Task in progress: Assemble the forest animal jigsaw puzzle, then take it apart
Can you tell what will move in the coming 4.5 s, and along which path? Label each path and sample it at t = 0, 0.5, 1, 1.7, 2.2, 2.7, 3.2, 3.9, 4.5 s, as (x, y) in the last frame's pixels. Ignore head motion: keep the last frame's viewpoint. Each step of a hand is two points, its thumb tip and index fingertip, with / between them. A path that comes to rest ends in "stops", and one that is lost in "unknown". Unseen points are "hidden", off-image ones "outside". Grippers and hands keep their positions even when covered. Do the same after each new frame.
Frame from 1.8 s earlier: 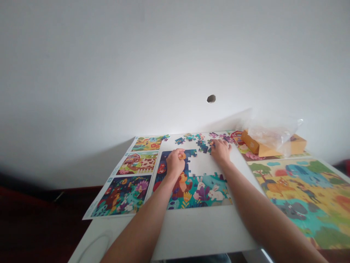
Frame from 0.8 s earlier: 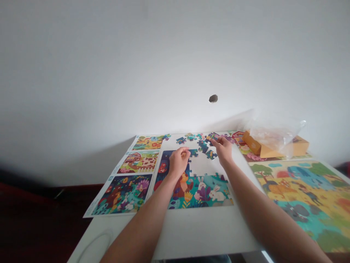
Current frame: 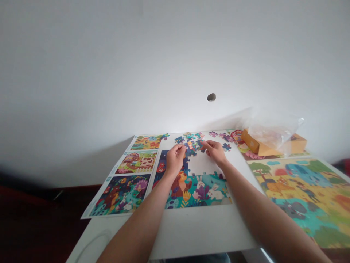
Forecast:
navy and orange puzzle piece: (192, 145) (194, 144) (194, 144) (193, 144) (193, 145) (193, 145) (193, 146) (192, 146) (193, 156)
left hand: (185, 147)/(186, 149) (187, 150)/(188, 142) (188, 151)/(187, 141) (187, 151)/(187, 140) (186, 151)/(186, 140) (186, 151)/(186, 140) (186, 152)/(187, 141) (185, 153)/(187, 141) (183, 156)/(189, 146)
right hand: (203, 141)/(202, 147) (200, 144)/(201, 148) (200, 144)/(200, 148) (199, 146)/(198, 149) (200, 145)/(199, 149) (200, 145)/(199, 148) (198, 152)/(197, 137) (198, 152)/(196, 141) (198, 163)/(196, 152)

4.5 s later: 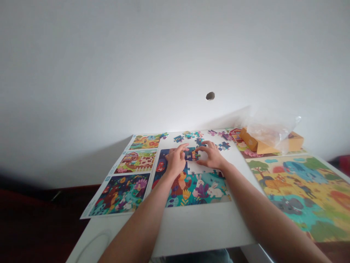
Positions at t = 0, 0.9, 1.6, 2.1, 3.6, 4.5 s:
left hand: (182, 155)/(188, 144) (179, 159)/(187, 148) (188, 157)/(191, 158) (182, 156)/(189, 154) (186, 159)/(189, 157) (187, 160)/(189, 157)

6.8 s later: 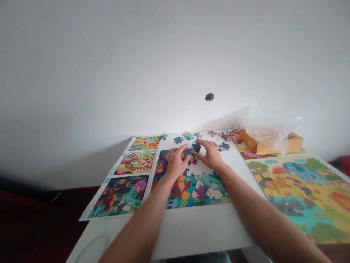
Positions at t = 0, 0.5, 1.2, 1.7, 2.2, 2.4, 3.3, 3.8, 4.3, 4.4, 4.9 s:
dark blue puzzle piece: (196, 148) (194, 150) (202, 149) (207, 146) (217, 148) (221, 148) (224, 154) stops
teal and navy puzzle piece: (199, 142) (199, 142) (199, 142) (199, 142) (201, 142) (201, 143) (204, 143) (193, 146) stops
left hand: (189, 156)/(189, 146) (188, 154)/(190, 148) (190, 159)/(192, 155) (187, 159)/(193, 157) (183, 160)/(193, 156) (181, 161)/(193, 156) (186, 158)/(191, 154) (187, 149)/(187, 144) (191, 153)/(190, 145) (190, 153)/(190, 145) (189, 150)/(189, 147)
right hand: (196, 153)/(197, 144) (194, 155)/(193, 147) (200, 152)/(202, 148) (209, 150)/(204, 144) (201, 150)/(200, 145) (199, 150)/(201, 144) (207, 145)/(206, 140) (199, 147)/(196, 145) (197, 149)/(195, 144) (198, 149)/(195, 142) (199, 147)/(194, 143)

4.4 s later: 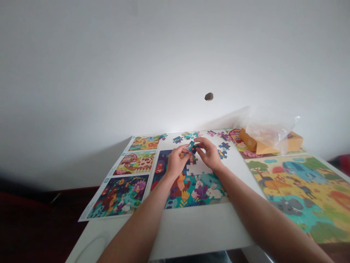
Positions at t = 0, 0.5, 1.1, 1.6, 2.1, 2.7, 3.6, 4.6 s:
teal and navy puzzle piece: (192, 147) (193, 147) (192, 149) (191, 149) (205, 143) (204, 144) (205, 144) (207, 143)
left hand: (190, 153)/(189, 145) (189, 150)/(188, 147) (187, 150)/(187, 145) (184, 149)/(183, 144) (187, 151)/(186, 146) (186, 155)/(189, 152) (186, 155)/(190, 154) (188, 158)/(191, 157)
right hand: (197, 148)/(194, 142) (198, 146)/(194, 143) (197, 148)/(194, 143) (191, 155)/(190, 144) (204, 147)/(207, 138) (208, 153)/(204, 144) (205, 151)/(201, 147) (195, 155)/(190, 153)

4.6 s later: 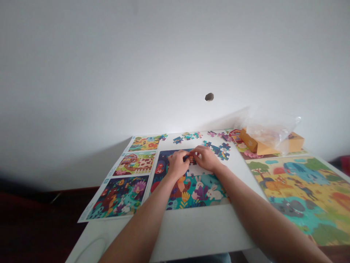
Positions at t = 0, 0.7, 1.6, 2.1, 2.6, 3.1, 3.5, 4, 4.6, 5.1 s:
turquoise puzzle piece: (197, 135) (197, 135) (190, 136) (191, 138) (194, 150) (192, 149) (191, 149) (191, 149) (190, 149) (192, 147)
left hand: (188, 159)/(192, 157) (185, 160)/(190, 155) (185, 159)/(189, 156) (190, 157)/(188, 149) (193, 155)/(192, 148) (187, 151)/(188, 148) (185, 150)/(187, 146) (184, 148)/(185, 145) (185, 148)/(186, 144) (187, 149)/(186, 148)
right hand: (196, 155)/(190, 153) (195, 156)/(193, 155) (190, 142)/(187, 134) (188, 142)/(191, 136) (200, 146)/(200, 146) (198, 150)/(199, 151) (197, 152)/(196, 146) (196, 152)/(195, 148) (197, 151)/(195, 149) (200, 146)/(198, 141)

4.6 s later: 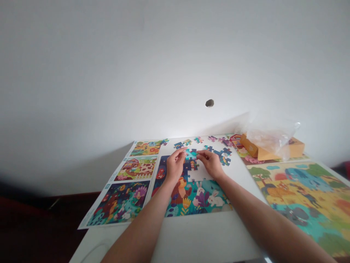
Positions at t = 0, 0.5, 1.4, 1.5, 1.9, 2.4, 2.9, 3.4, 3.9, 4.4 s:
right hand: (198, 156)/(196, 154) (201, 151)/(199, 146) (198, 156)/(196, 146) (198, 157)/(196, 145) (198, 157)/(196, 146) (198, 158)/(196, 146) (198, 158)/(196, 146) (198, 157)/(197, 145) (198, 157)/(198, 145) (202, 153)/(202, 145)

